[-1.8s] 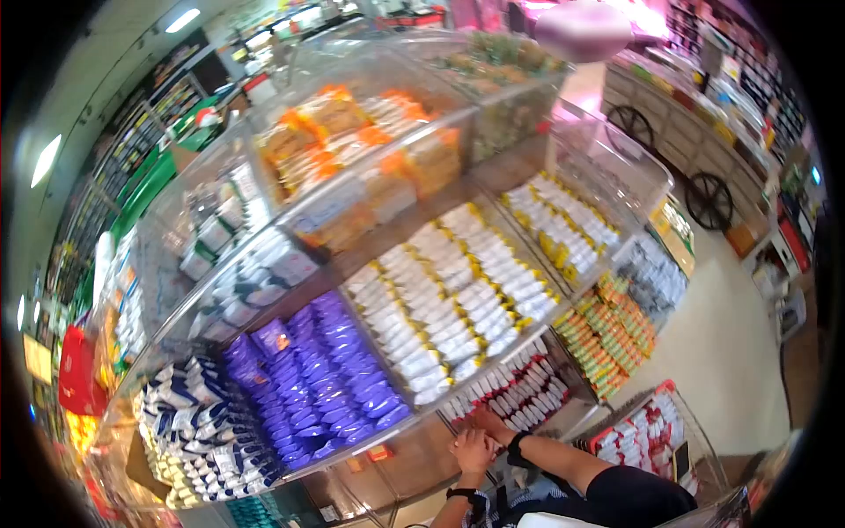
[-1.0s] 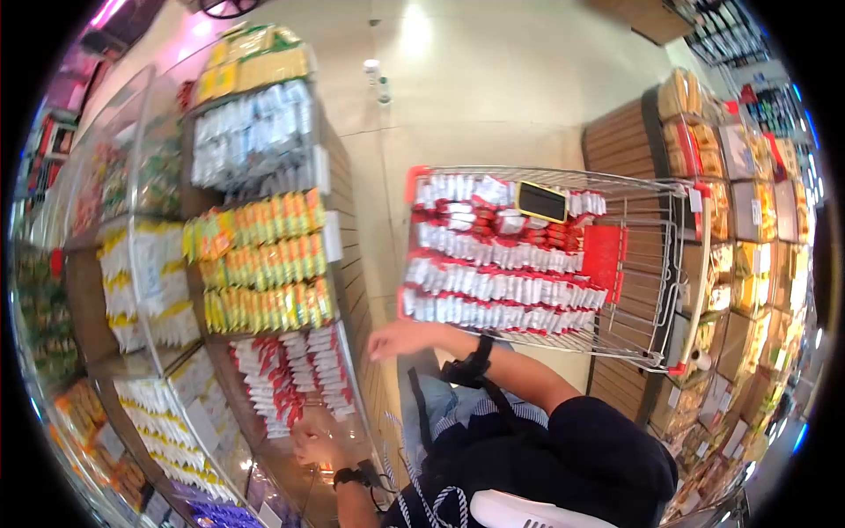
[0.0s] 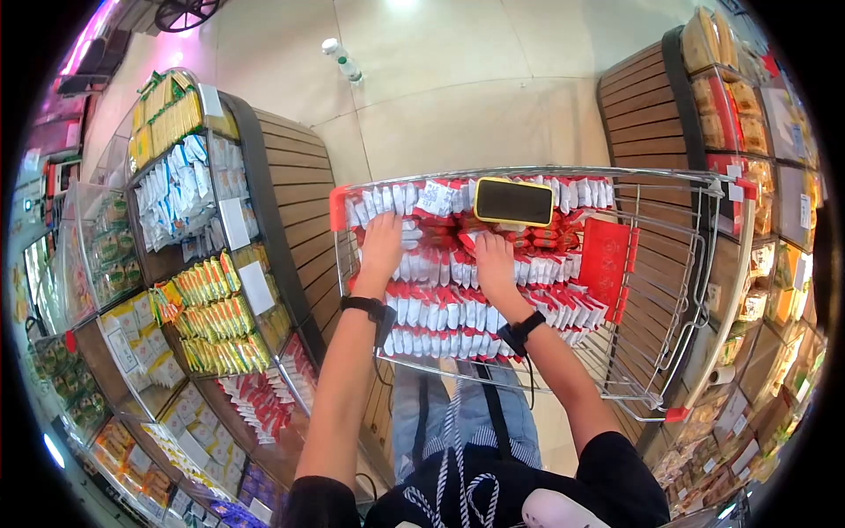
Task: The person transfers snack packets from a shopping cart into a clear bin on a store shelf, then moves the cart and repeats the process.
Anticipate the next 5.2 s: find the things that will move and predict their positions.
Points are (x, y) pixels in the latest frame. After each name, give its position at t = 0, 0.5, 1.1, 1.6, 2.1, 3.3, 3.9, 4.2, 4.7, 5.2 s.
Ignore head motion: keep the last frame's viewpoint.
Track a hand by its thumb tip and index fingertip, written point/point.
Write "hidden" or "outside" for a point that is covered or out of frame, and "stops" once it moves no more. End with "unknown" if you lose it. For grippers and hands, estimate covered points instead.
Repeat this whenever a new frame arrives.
small bunch of white and red snack packets: (404, 234) (405, 253) (280, 415) (287, 427) (288, 418) (306, 406) hidden hidden hidden hidden
small bunch of red and white snack packets: (474, 240) (473, 287) (231, 472) (251, 455) (244, 448) (253, 448) (273, 457) (279, 447) (280, 441) (274, 447)
left hand: (402, 245)/(400, 216) (416, 277)/(390, 245) (277, 420)/(277, 423) (281, 418)/(278, 438) (284, 419)/(279, 433) (291, 394)/(295, 410) (289, 465)/(286, 466) (291, 455)/(286, 455) stops
right hand: (481, 252)/(481, 238) (491, 294)/(499, 265) (283, 421)/(257, 412) (287, 419)/(267, 410) (285, 416)/(267, 405) (287, 415)/(269, 404) (292, 426)/(281, 417) (299, 419)/(285, 408) (303, 420)/(293, 400) (295, 423)/(293, 410)

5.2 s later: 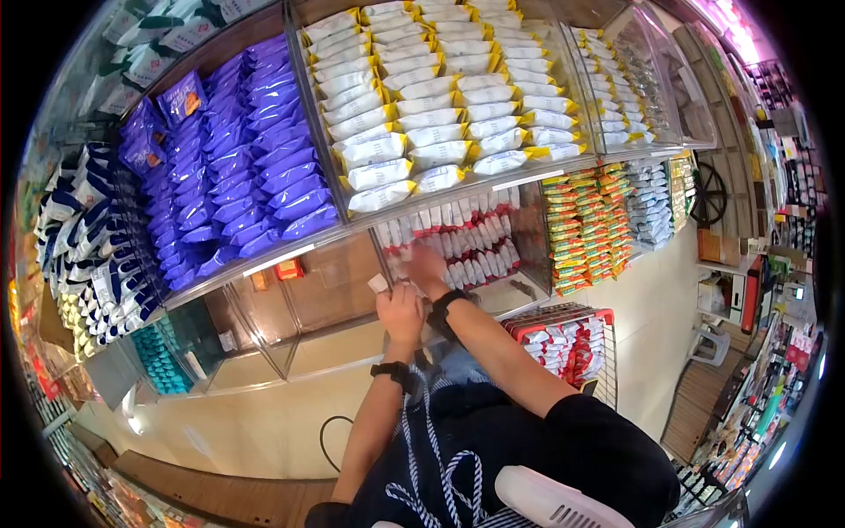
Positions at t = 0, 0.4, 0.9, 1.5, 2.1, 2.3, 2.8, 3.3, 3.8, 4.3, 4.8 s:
long row of red and white snack packets: (539, 368) (539, 368) (539, 368) (539, 368) (539, 368) (539, 368) (536, 379) (537, 372) (532, 372) (531, 371) (556, 383)
left hand: (413, 294)/(413, 289) (413, 295)/(413, 289) (413, 296)/(413, 290) (413, 297)/(416, 289) (450, 304)/(449, 289) (557, 348)/(564, 336) (564, 371)/(584, 345) (559, 370)/(583, 347) (553, 371)/(568, 352) (552, 372)/(562, 356) (579, 380)/(592, 365)
right hand: (397, 262)/(412, 256) (404, 270)/(420, 261) (511, 229)/(516, 223) (503, 244)/(511, 241) (553, 363)/(553, 364) (547, 421)/(545, 421) (538, 420)/(541, 421) (545, 390)/(543, 418) (540, 392)/(539, 416) (538, 397)/(541, 416) (560, 405)/(563, 425)

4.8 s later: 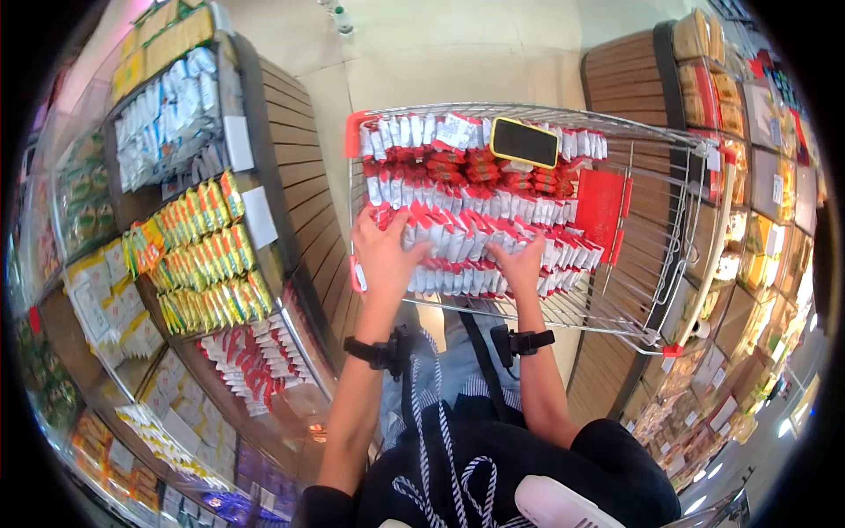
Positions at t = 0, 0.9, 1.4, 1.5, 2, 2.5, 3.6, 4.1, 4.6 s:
long row of red and white snack packets: (452, 235) (241, 393) (259, 413) (261, 412) (270, 401) (271, 383) (269, 364) stops
left hand: (425, 244)/(404, 215) (252, 439)/(232, 445) (271, 456)/(256, 464) (272, 456)/(257, 464) (275, 446)/(264, 456) (268, 430)/(258, 440) (262, 409)/(257, 413) (264, 407)/(257, 414) (265, 420)/(253, 417)
right hand: (488, 244)/(537, 229) (238, 399)/(199, 356) (253, 410)/(216, 375) (255, 407)/(220, 369) (259, 391)/(229, 350) (259, 365)/(232, 324) (247, 347)/(232, 323) (241, 358)/(217, 336) (260, 352)/(246, 343)

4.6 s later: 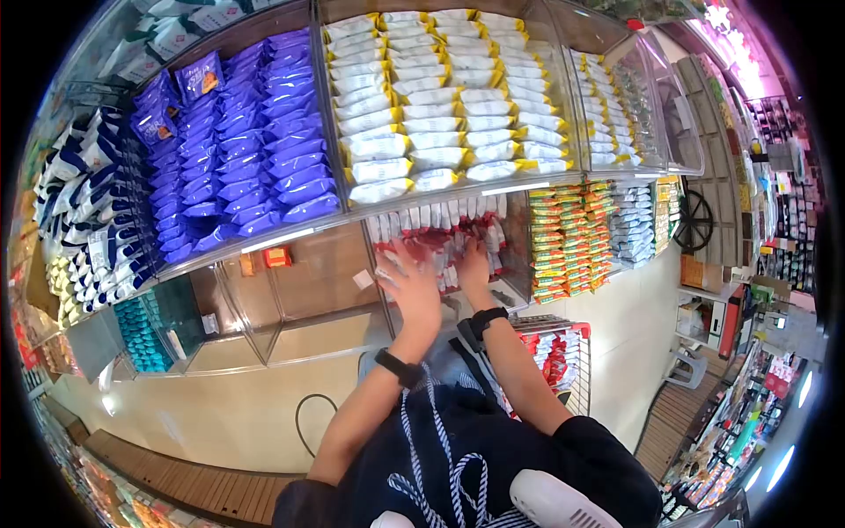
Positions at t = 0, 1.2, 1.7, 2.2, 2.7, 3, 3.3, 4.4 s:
left hand: (419, 268)/(421, 249) (402, 269)/(399, 244) (401, 272)/(402, 247) (432, 330)/(430, 306) (435, 308)/(437, 284) (432, 320)/(422, 287) (436, 322)/(415, 283) (419, 322)/(409, 308)
right hand: (459, 253)/(470, 239) (392, 270)/(385, 250) (395, 277)/(384, 253) (427, 274)/(417, 259) (492, 280)/(492, 275) (443, 292)/(441, 287) (400, 277)/(408, 270) (409, 304)/(411, 298)

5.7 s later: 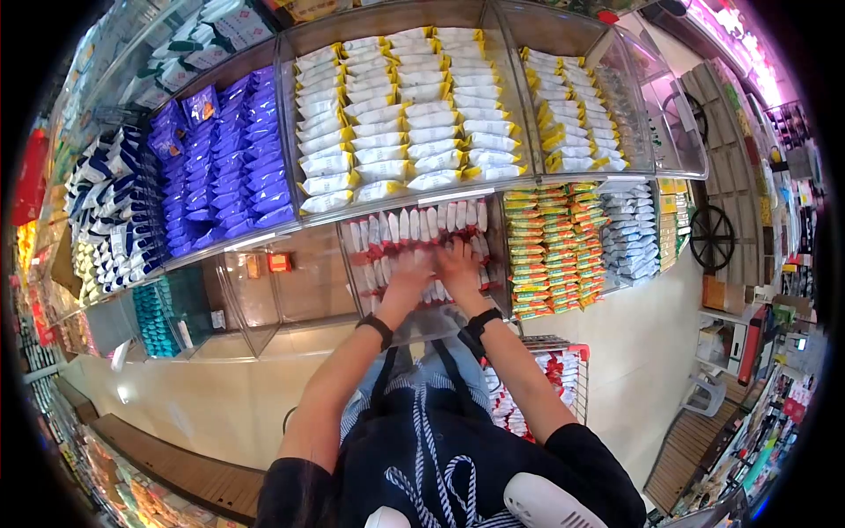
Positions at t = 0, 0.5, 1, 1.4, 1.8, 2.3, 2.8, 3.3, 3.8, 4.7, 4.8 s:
left hand: (425, 281)/(429, 269) (430, 273)/(435, 259) (425, 274)/(429, 262) (421, 271)/(428, 267) (422, 274)/(429, 270) (422, 276)/(428, 270) (424, 277)/(432, 267) (424, 282)/(430, 268) (414, 279)/(423, 263) (413, 288)/(415, 270) (408, 293)/(405, 286)
right hand: (442, 264)/(441, 248) (445, 267)/(446, 249) (457, 259)/(458, 248) (410, 297)/(413, 291) (403, 292)/(409, 280) (443, 300)/(446, 286) (443, 259)/(454, 248) (437, 272)/(439, 260) (431, 281)/(439, 279) (442, 271)/(447, 280) (467, 267)/(458, 279)

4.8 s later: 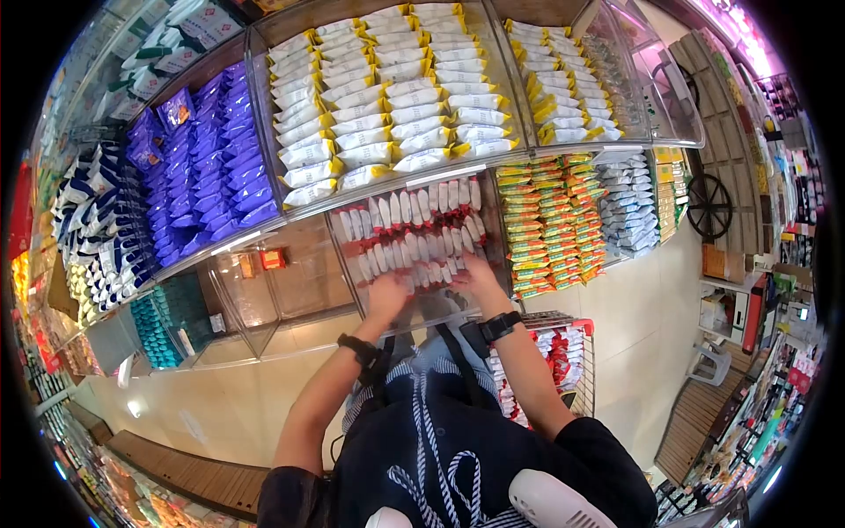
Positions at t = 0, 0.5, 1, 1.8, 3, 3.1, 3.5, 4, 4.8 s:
red and white snack packet: hidden hidden hidden hidden (435, 291) (420, 292) (347, 307) (316, 332) (322, 323)
red and white snack packet: hidden hidden hidden hidden (444, 282) (440, 283) (417, 274) (412, 280) (402, 285)
left hand: (404, 279)/(401, 272) (392, 269)/(399, 265) (384, 279)/(387, 274) (400, 286)/(378, 290) (430, 304)/(415, 292) (425, 301)/(412, 292) (353, 309)/(348, 296) (321, 336)/(315, 323) (328, 329)/(322, 317)
right hand: (463, 248)/(455, 261) (474, 235)/(460, 233) (446, 256)/(438, 264) (397, 286)/(409, 274) (435, 295)/(442, 276) (433, 293)/(441, 275) (413, 284)/(428, 266) (405, 287)/(418, 274) (394, 291)/(400, 277)

